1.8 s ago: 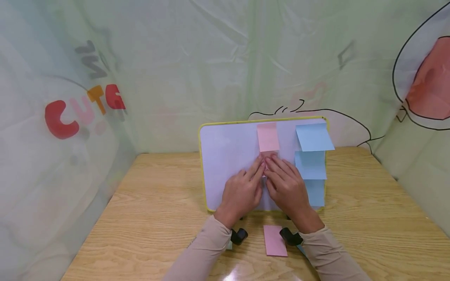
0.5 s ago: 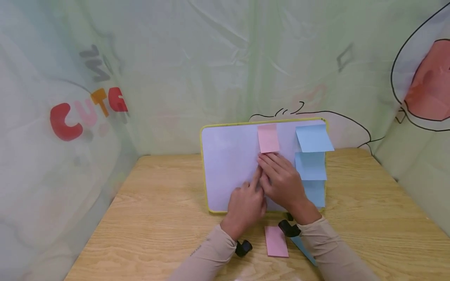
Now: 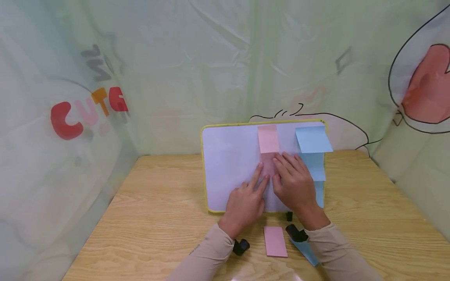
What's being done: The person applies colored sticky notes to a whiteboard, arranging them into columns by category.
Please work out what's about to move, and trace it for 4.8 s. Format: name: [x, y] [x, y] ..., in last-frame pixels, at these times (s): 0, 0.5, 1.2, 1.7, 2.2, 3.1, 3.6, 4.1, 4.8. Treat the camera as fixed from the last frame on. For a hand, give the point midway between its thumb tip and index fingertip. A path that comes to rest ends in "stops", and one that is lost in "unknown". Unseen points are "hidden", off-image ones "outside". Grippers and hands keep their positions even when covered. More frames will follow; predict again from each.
left hand: [275, 185] [274, 185] [273, 189] [274, 190] [274, 190] [271, 203] [273, 215] [275, 226] [275, 232]
right hand: [285, 164] [273, 165] [273, 164] [274, 164] [284, 163] [287, 173] [286, 188] [286, 205] [282, 235]

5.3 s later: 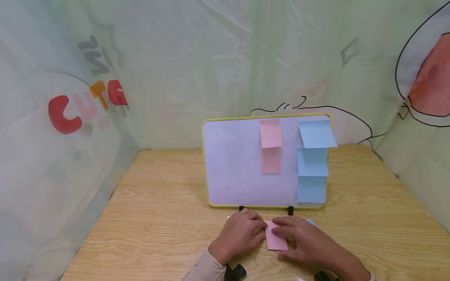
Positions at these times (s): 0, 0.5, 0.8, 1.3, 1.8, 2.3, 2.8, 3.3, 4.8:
pink sticky note: [276, 237] [276, 237] [274, 237] [271, 234] [272, 228] [271, 227] [273, 227] [274, 226] [277, 221]
right hand: [285, 243] [285, 246] [284, 246] [286, 242] [283, 236] [282, 234] [284, 231] [285, 229] [293, 220]

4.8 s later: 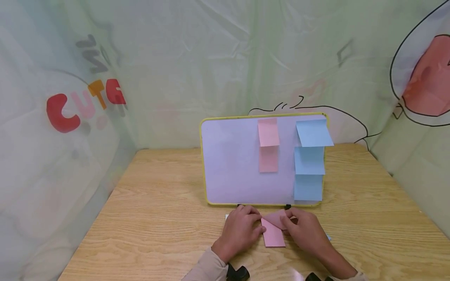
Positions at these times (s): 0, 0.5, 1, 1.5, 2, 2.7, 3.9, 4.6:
pink sticky note: [275, 219] [278, 218] [280, 215] [283, 211] [289, 204] [284, 193] [271, 180] [269, 180]
right hand: [290, 217] [293, 216] [297, 210] [301, 207] [304, 203] [299, 192] [285, 186] [282, 186]

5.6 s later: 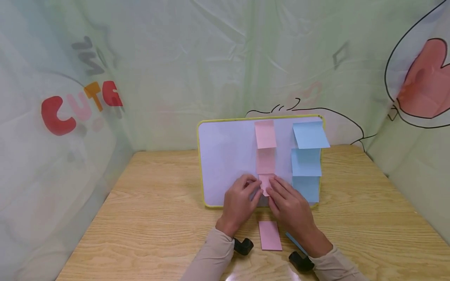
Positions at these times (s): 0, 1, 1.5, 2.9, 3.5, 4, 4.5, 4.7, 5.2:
left hand: [272, 186] [274, 200] [274, 202] [269, 209] [275, 204] [273, 205] [272, 207] [273, 206] [275, 204]
right hand: [278, 191] [279, 191] [271, 188] [267, 188] [281, 185] [274, 185] [271, 186] [272, 186] [277, 187]

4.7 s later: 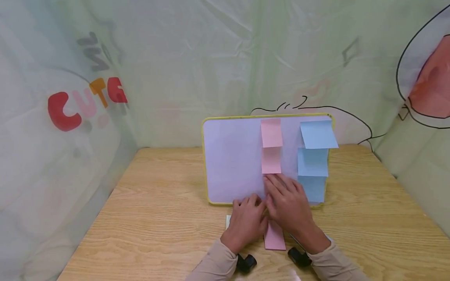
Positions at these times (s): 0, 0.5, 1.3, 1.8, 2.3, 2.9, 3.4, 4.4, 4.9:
left hand: [277, 206] [279, 204] [272, 204] [245, 207] [236, 208] [236, 214] [236, 215] [239, 221] [240, 221]
right hand: [277, 186] [282, 187] [285, 191] [259, 207] [239, 223] [237, 235] [241, 230] [240, 226] [239, 221]

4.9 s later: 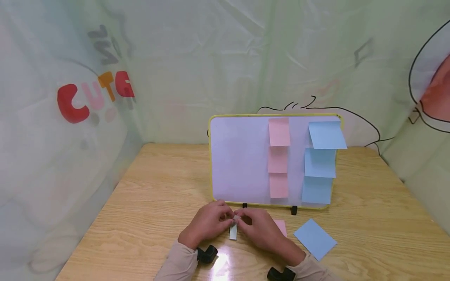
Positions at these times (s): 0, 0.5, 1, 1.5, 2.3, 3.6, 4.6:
narrow pale green sticky note: [236, 219] [237, 216] [238, 215] [239, 213] [239, 212] [244, 191] [242, 151]
right hand: [244, 220] [247, 214] [251, 213] [254, 211] [254, 210] [260, 190] [257, 155]

